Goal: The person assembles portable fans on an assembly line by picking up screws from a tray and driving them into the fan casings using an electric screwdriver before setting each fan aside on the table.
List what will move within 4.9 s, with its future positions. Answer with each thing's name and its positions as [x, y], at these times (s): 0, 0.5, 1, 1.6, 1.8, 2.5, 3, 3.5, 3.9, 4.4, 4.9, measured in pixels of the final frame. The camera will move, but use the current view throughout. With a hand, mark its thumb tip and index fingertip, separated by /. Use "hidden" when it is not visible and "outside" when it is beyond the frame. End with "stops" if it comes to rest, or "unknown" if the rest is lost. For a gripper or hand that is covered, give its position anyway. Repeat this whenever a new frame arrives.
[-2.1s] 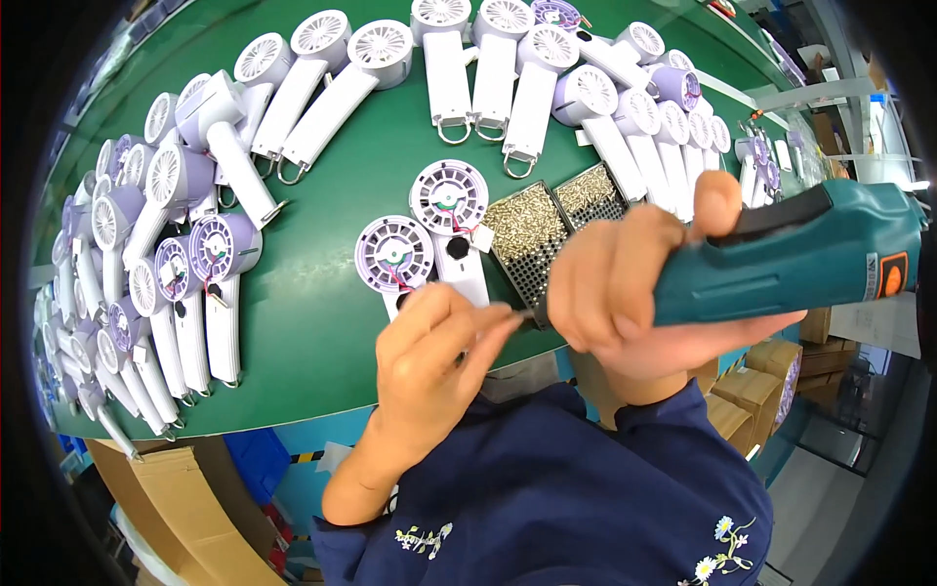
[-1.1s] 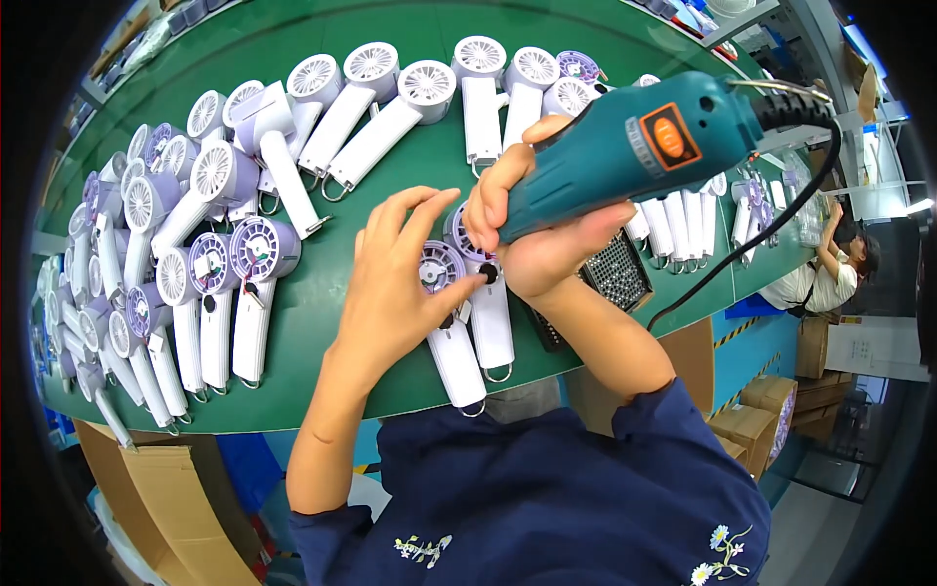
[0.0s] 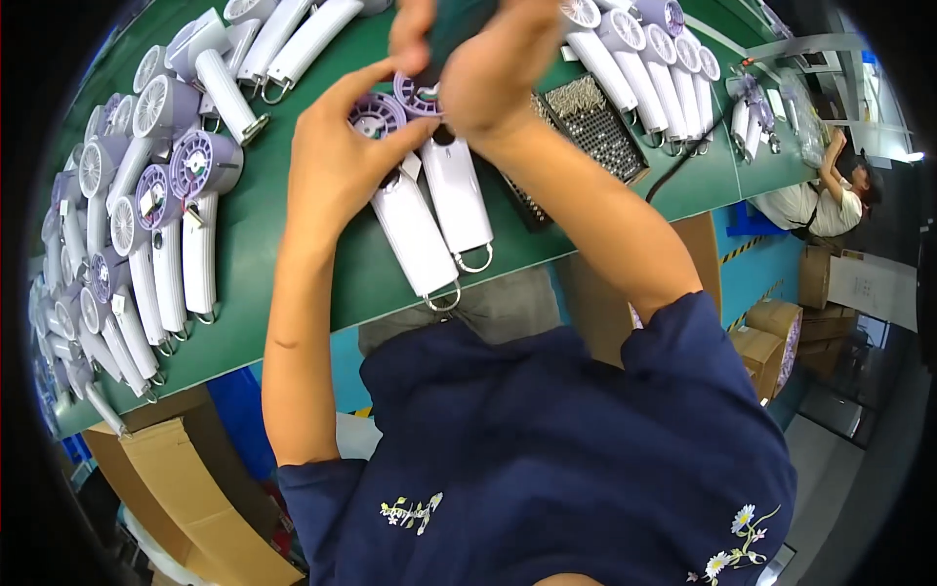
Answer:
teal electric screwdriver: [457, 22] [645, 321] [619, 326] [716, 344] [716, 332] [717, 174] [676, 101] [694, 122] [637, 53] [567, 26] [456, 35]
left hand: [423, 129]/[392, 77] [414, 126]/[373, 60] [321, 295]/[285, 264] [481, 336]/[475, 309] [482, 326]/[479, 309] [464, 277]/[455, 257] [463, 282]/[458, 258] [449, 234]/[436, 196] [402, 203]/[394, 160] [405, 217]/[333, 121] [427, 185]/[363, 115]
right hand: outside [669, 361]/[624, 283] [626, 363]/[583, 281] [755, 375]/[718, 308] [766, 356]/[726, 285] [786, 217]/[689, 114] [699, 126]/[625, 86] [684, 164]/[660, 92] [734, 124]/outside [661, 148]/[426, 14] [517, 119]/[376, 67]

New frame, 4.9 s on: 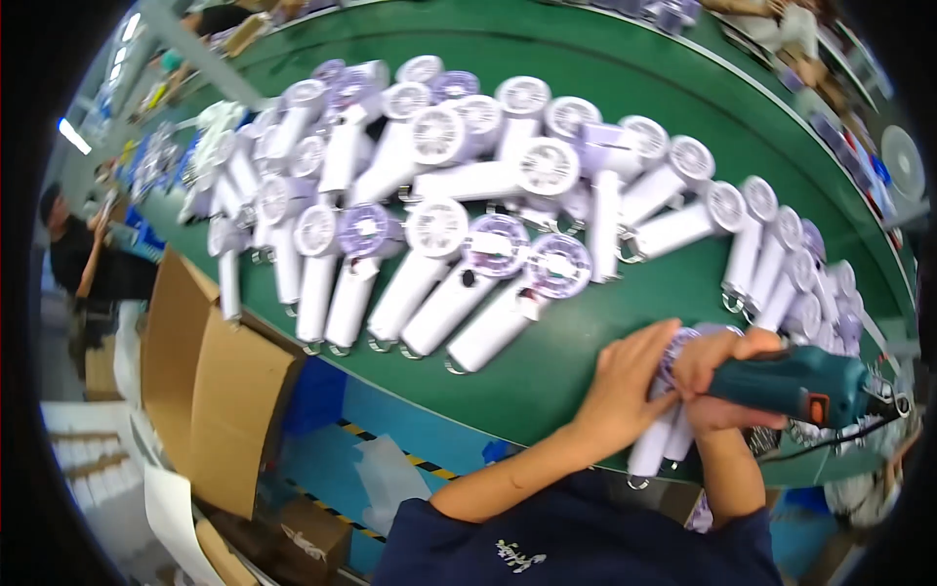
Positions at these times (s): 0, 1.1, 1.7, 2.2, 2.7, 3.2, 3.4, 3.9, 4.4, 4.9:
teal electric screwdriver: [783, 384] [820, 486] [790, 522] [737, 568] [724, 585] [749, 552] [749, 549] [815, 473] [833, 382] [829, 455]
white and purple handheld fan: [659, 410] [659, 410] [626, 329] [867, 348] [851, 338] [853, 357] stops
white and purple handheld fan: [688, 418] [688, 418] [668, 350] [864, 373] [859, 355] [858, 368] stops
white and purple handheld fan: [846, 322] [846, 322] [846, 322] [846, 322] [846, 322] [846, 322] [832, 323] [901, 310] [698, 355] [620, 353]
white and purple handheld fan: [839, 390] [839, 390] [839, 390] [839, 390] [839, 390] [839, 390] [839, 390] [839, 390] [830, 377] [816, 430]
left hand: [672, 397]/[671, 324] [658, 436]/[653, 394] [633, 380]/[622, 338] [833, 392]/[849, 342] [849, 375]/[846, 343] [851, 345]/[850, 323] [834, 333]/[827, 312] [906, 301]/[905, 283] [658, 394]/[709, 398] [583, 429]/[614, 428]
right hand: [776, 448]/[735, 350] [826, 508]/[825, 458] [782, 541]/[786, 500] [731, 582]/[744, 547] outside/[732, 567] [749, 562]/[753, 536] [747, 560]/[749, 533] [803, 469]/[808, 464] [817, 392]/[825, 396] [796, 460]/[809, 457]

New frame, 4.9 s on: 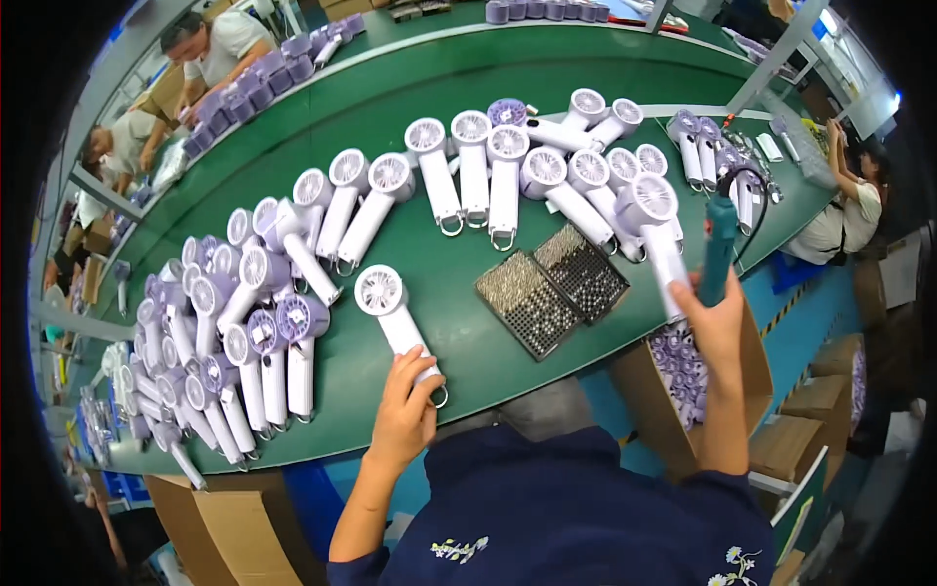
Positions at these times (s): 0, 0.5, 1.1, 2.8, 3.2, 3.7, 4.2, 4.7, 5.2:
teal electric screwdriver: [717, 252] [495, 306] [711, 297] [623, 270] [592, 314] [552, 331] [586, 340] [648, 261] [656, 265]
white and purple handheld fan: [398, 328] [416, 324] [437, 316] stops
white and purple handheld fan: [662, 246] [459, 301] [476, 287] stops
left hand: [427, 398]/[442, 383] [447, 368]/[416, 326] [479, 365]/[478, 323] [499, 366]/[488, 310] [504, 357]/[494, 306] [509, 346]/[496, 303] [512, 357]/[496, 305] [502, 362]/[490, 307] [505, 363]/[485, 307]
right hand: [676, 287]/[698, 272] [465, 345]/[505, 313] [741, 343]/[680, 257] [675, 294]/[598, 226] [636, 333]/[574, 262] [578, 338]/[531, 294] [592, 350]/[554, 314] [692, 288]/[621, 215] [698, 304]/[614, 224]

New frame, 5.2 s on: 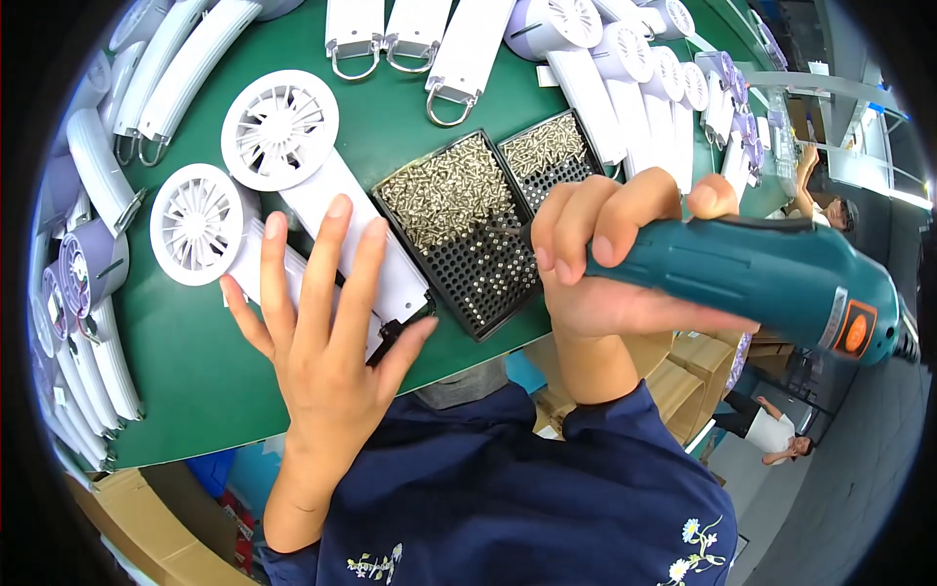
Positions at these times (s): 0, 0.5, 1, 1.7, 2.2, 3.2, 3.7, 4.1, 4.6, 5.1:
teal electric screwdriver: [739, 274] [724, 458] [617, 501] [579, 546] [557, 546] [690, 272] [662, 293] [645, 303] [455, 315] [439, 264]
white and purple handheld fan: [252, 261] [252, 261] [252, 261] [252, 261] [252, 261] [252, 261] [236, 222] [236, 215] [268, 335] [231, 317]
white and purple handheld fan: [325, 198] [325, 198] [325, 198] [325, 198] [325, 198] [325, 198] [316, 193] [307, 190] [344, 282] [335, 271]
left hand: [400, 322]/[373, 233] [369, 345]/[343, 266] unknown
right hand: [753, 343]/[718, 177] [758, 496]/[809, 415] [646, 531]/[647, 457] [531, 501]/[488, 473] [578, 526]/[514, 507] [650, 324]/[524, 277] [688, 318]/[615, 263] [669, 321]/[609, 275] [414, 391]/[429, 326] [375, 362]/[404, 285]

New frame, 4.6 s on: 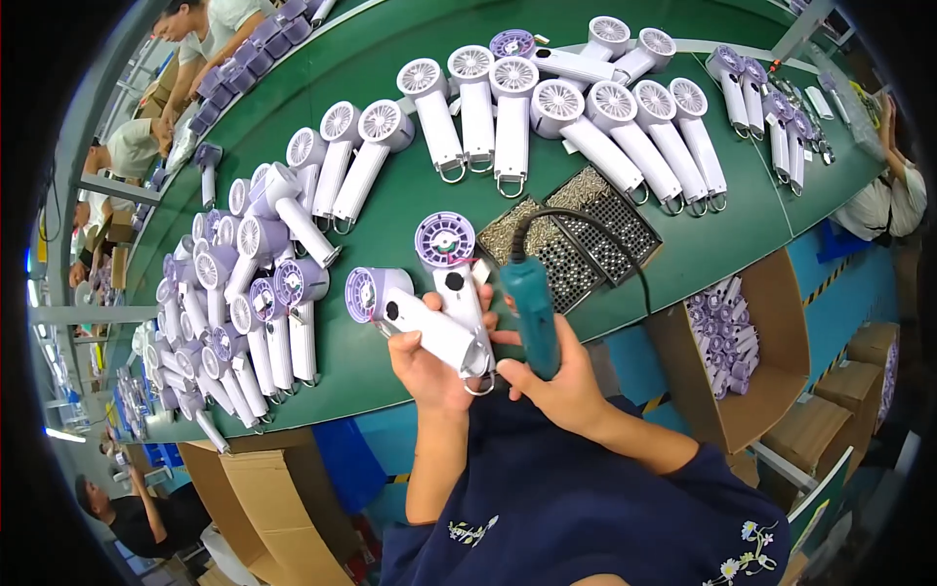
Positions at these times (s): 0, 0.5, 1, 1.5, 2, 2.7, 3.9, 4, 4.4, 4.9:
teal electric screwdriver: [533, 315] [523, 285] [499, 294] [512, 300] [763, 271] [706, 230] [613, 203] [582, 201] [529, 183] [591, 179]
white and purple handheld fan: [414, 319] [394, 315] [405, 319] [408, 302] stops
left hand: [407, 331]/[437, 302] [399, 328]/[429, 308] [426, 334]/[411, 308] [424, 323]/[388, 303] [509, 353]/[480, 298] [522, 362]/[485, 313] [525, 350]/[500, 304] [527, 351]/[501, 306] [533, 349]/[506, 304] [556, 337]/[516, 288]
right hand: [504, 364]/[519, 326] [482, 348]/[505, 303] [482, 347]/[511, 307] [504, 355]/[519, 321] [804, 333]/[768, 179] [755, 281]/[676, 160] [717, 265]/[557, 104] [685, 286]/[512, 116] [608, 256]/[463, 133] [620, 188]/[555, 135]

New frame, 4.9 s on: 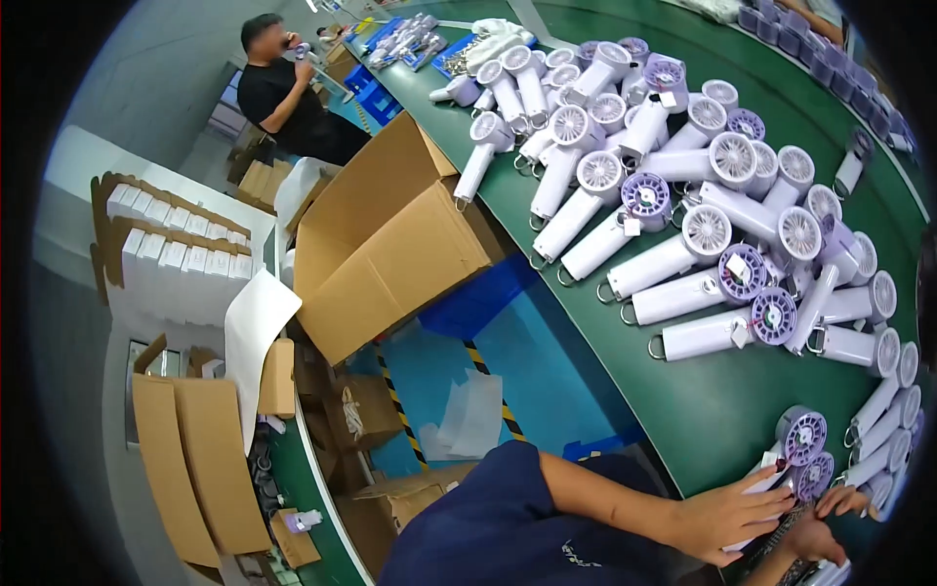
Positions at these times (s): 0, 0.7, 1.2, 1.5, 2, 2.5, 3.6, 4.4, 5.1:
left hand: [732, 557]/[773, 520] [729, 527]/[760, 505] [726, 521]/[762, 500] [727, 521]/[761, 499] [730, 524]/[761, 504] [735, 532]/[761, 511] [734, 537]/[749, 521] [727, 512]/[752, 494] [729, 510]/[753, 489]

